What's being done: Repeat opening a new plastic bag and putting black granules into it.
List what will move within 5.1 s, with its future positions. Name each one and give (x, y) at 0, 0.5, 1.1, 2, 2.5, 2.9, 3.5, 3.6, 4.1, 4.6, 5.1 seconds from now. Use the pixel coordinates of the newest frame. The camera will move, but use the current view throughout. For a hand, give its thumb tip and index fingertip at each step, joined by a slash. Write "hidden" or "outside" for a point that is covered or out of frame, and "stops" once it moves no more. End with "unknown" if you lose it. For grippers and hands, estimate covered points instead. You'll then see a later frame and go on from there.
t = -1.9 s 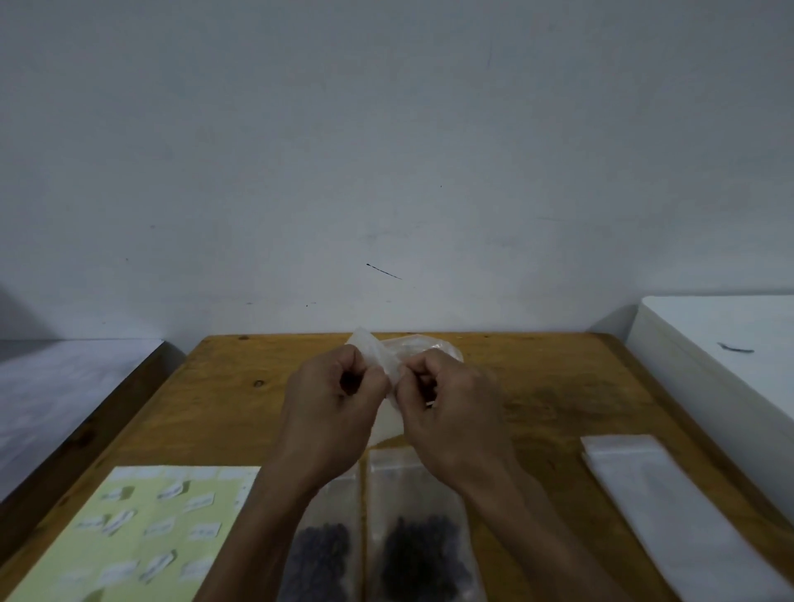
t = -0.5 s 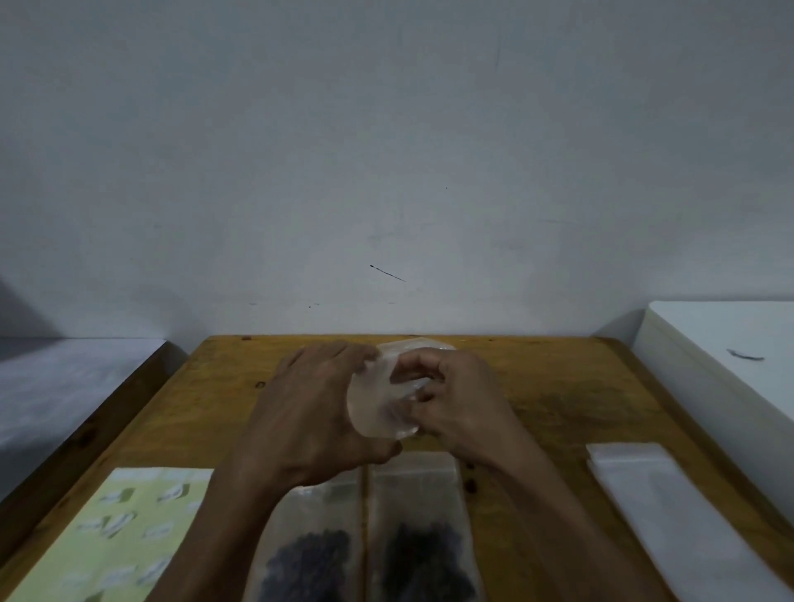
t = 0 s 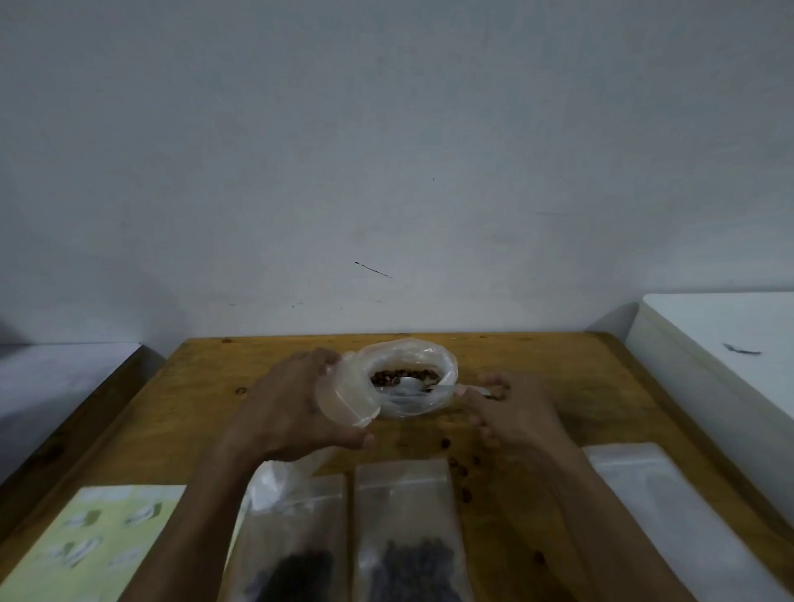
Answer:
frosted zip pouch: (333, 416) (341, 445) (335, 461) (334, 462) (332, 468) (337, 470) (338, 465) (337, 467) (340, 466) (355, 408) (357, 409)
metal spoon: (457, 390) (429, 378) (432, 377) (425, 352) (423, 354) (435, 379) (427, 376) (434, 385) (436, 396) (447, 360) (446, 365)
crumpled clear bag of black granules: (408, 377) (408, 377) (393, 371) (390, 357) (392, 365) (406, 378) stops
left hand: (376, 446)/(342, 353) (396, 435)/(361, 363) (393, 438)/(353, 367) (395, 440)/(355, 371) (394, 443)/(354, 375) (402, 446)/(360, 377) (402, 440)/(360, 373) (400, 441)/(360, 372) (403, 443)/(362, 370) (400, 429)/(360, 360) (394, 431)/(360, 361)
right hand: (457, 385)/(478, 379) (434, 405)/(429, 392) (439, 418)/(429, 395) (449, 369)/(438, 355) (448, 390)/(435, 364) (452, 385)/(446, 382) (448, 376)/(442, 371) (450, 386)/(444, 383) (460, 382)/(447, 384) (487, 345)/(470, 351) (464, 360)/(454, 363)

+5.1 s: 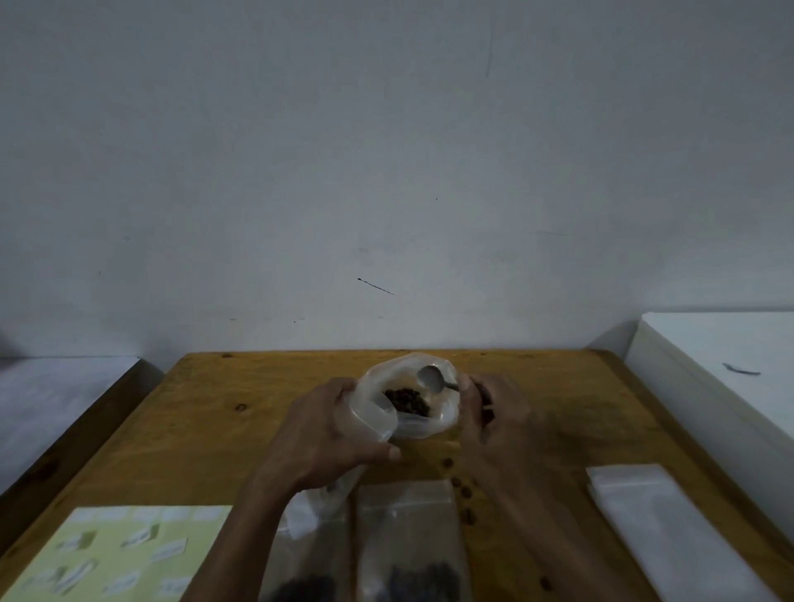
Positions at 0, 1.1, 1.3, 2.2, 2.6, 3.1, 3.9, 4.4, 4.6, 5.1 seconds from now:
frosted zip pouch: (360, 428) (360, 427) (360, 429) (364, 429) (351, 422) (319, 405) (336, 437) (339, 465) (328, 497) outside
metal spoon: (450, 385) (413, 397) (448, 385) (456, 389) (401, 387) (434, 417) stops
left hand: (397, 452)/(362, 379) (402, 443)/(362, 373) (401, 450)/(361, 376) (404, 451)/(359, 375) (400, 437)/(349, 367) (364, 405)/(301, 335) (298, 373)/(305, 381) (325, 400)/(331, 401) (290, 414)/(304, 430) (268, 499)/(249, 512)
right hand: (469, 379)/(458, 383) (442, 375)/(424, 385) (464, 384)/(455, 381) (488, 377)/(474, 382) (432, 371)/(418, 374) (435, 395)/(450, 380) (351, 381)/(357, 372) (351, 402)/(350, 405) (371, 403)/(366, 424) (317, 506)/(336, 522)

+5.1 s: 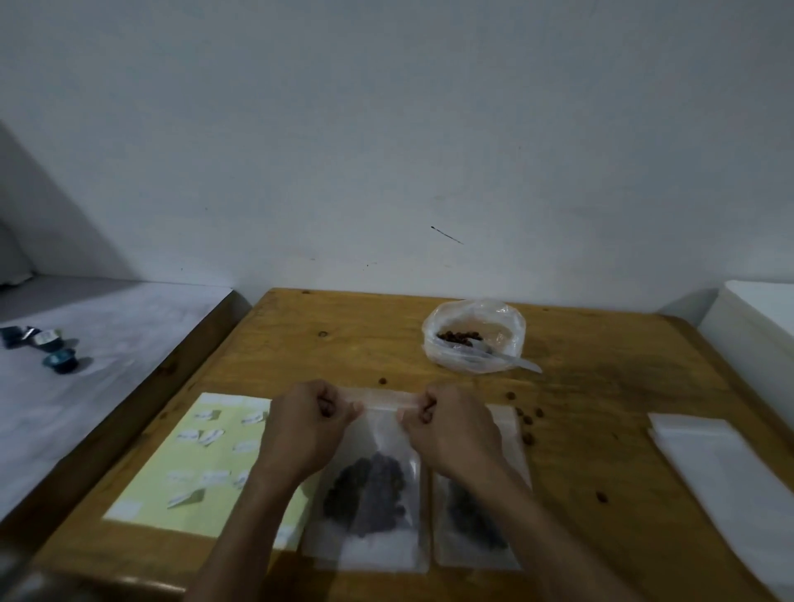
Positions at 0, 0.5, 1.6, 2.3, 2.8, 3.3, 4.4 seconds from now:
frosted zip pouch: (734, 494) (734, 494) (722, 490) (470, 365) (428, 347) (429, 331) (439, 358)
left hand: (359, 398)/(342, 407) (408, 371)/(384, 348) (697, 404)/(697, 406) (475, 300)/(446, 300) (443, 293)/(438, 325) (447, 313)/(443, 341) (467, 401)/(435, 305)
right hand: (401, 408)/(418, 421) (445, 378)/(452, 362) (743, 414)/(782, 395) (512, 316)/(512, 320) (445, 320)/(433, 315) (452, 322)/(444, 338) (456, 345)/(443, 317)

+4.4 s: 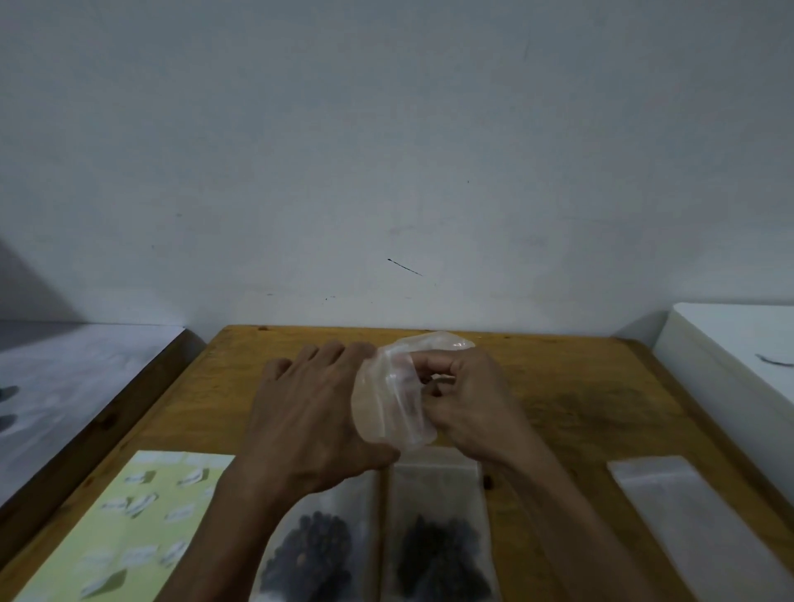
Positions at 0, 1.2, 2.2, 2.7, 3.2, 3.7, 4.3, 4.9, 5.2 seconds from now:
frosted zip pouch: (388, 403) (389, 407) (387, 403) (387, 399) (389, 405) (391, 399) (383, 401) (377, 385) (378, 390)
metal spoon: hidden (459, 376) (459, 384) (459, 389) (458, 388) (463, 395) (474, 376) (439, 346) (452, 378)
left hand: (410, 457)/(379, 350) (408, 443)/(392, 356) (409, 441)/(391, 360) (407, 439)/(387, 357) (401, 446)/(387, 364) (407, 437)/(396, 359) (401, 438)/(380, 355) (415, 403)/(376, 340) (403, 419)/(374, 349)
right hand: (402, 392)/(388, 363) (476, 367)/(469, 359) (482, 382)/(467, 394) (485, 377)/(467, 392) (487, 378)/(472, 390) (490, 385)/(473, 399) (499, 371)/(484, 376) (466, 332)/(448, 345) (469, 368)/(454, 373)

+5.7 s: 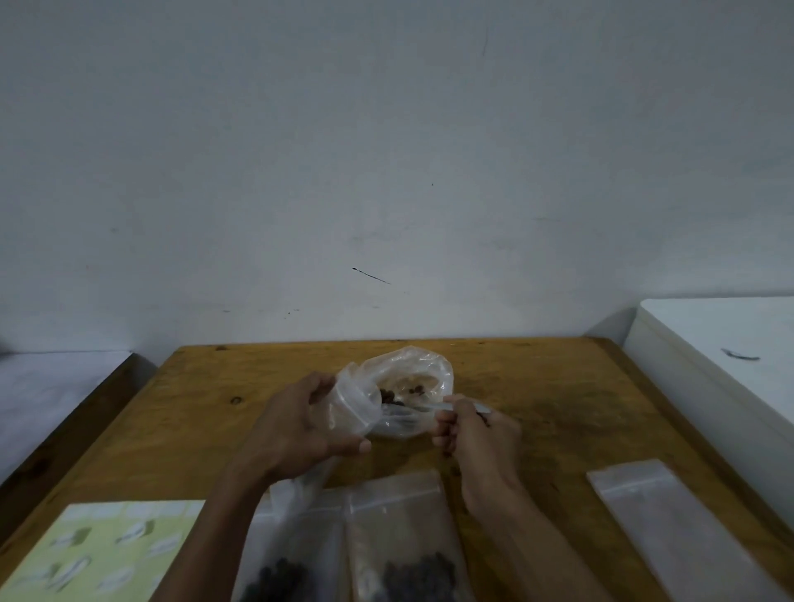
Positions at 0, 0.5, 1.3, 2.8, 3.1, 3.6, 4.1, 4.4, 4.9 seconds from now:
frosted zip pouch: (337, 422) (341, 421) (348, 422) (316, 417) (319, 417) (340, 413) (342, 455) (337, 502) (370, 583)
metal spoon: (434, 405) (425, 367) (435, 412) (422, 364) (427, 411) hidden hidden hidden hidden
left hand: (371, 447)/(340, 374) (377, 445)/(338, 369) (390, 440)/(362, 373) (361, 434)/(314, 356) (362, 427)/(311, 354) (388, 427)/(324, 350) (316, 393)/(322, 404) (318, 422)/(329, 424) (337, 464)/(347, 489)
right hand: (454, 400)/(441, 408) (456, 356)/(438, 367) (446, 405)/(426, 414) (450, 364)/(431, 362) (441, 410)/(427, 413) (356, 381)/(360, 380) (347, 392)/(354, 388) (340, 418)/(345, 424) (394, 464)/(393, 468)

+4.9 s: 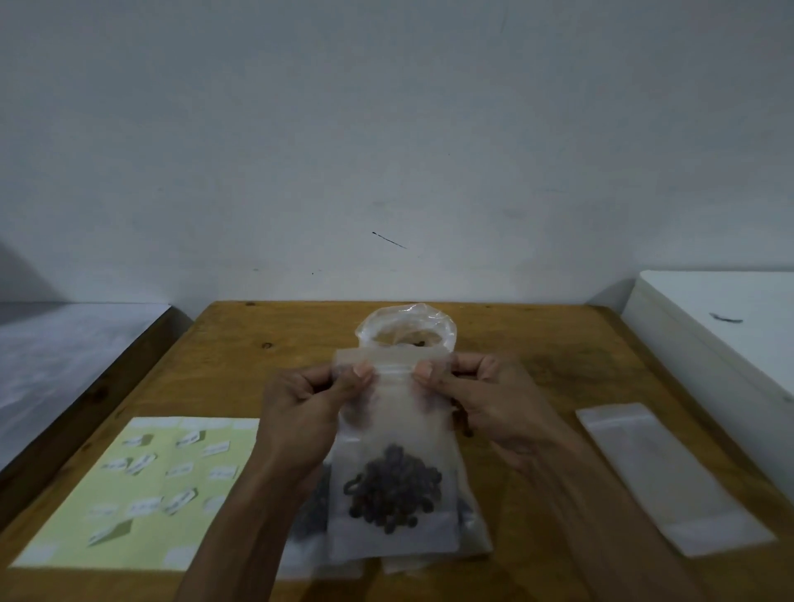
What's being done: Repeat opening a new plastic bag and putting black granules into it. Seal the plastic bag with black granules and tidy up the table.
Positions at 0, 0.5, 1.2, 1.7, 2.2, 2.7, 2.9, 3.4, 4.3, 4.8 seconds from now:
frosted zip pouch: (393, 457) (422, 494) (418, 466) stops
frosted zip pouch: (665, 475) (665, 475) (638, 479) (636, 473) (516, 377) (368, 330) (367, 335) (377, 330) (380, 355) (361, 369)
left hand: (369, 366)/(375, 390) (412, 419)/(379, 387) (594, 418)/(572, 417) (606, 394)/(601, 396) (515, 296)/(488, 279) (367, 281)/(373, 312) (355, 286)/(367, 313) (356, 306)/(349, 345) (412, 405)/(376, 289) (397, 391)/(368, 318)
right hand: (414, 369)/(412, 379) (425, 416)/(443, 417) (625, 415)/(654, 412) (639, 407)/(672, 400) (564, 307)/(570, 310) (375, 306)/(367, 298) (369, 310)/(361, 306) (393, 302)/(390, 309) (394, 347)/(375, 319) (434, 357)/(461, 348)

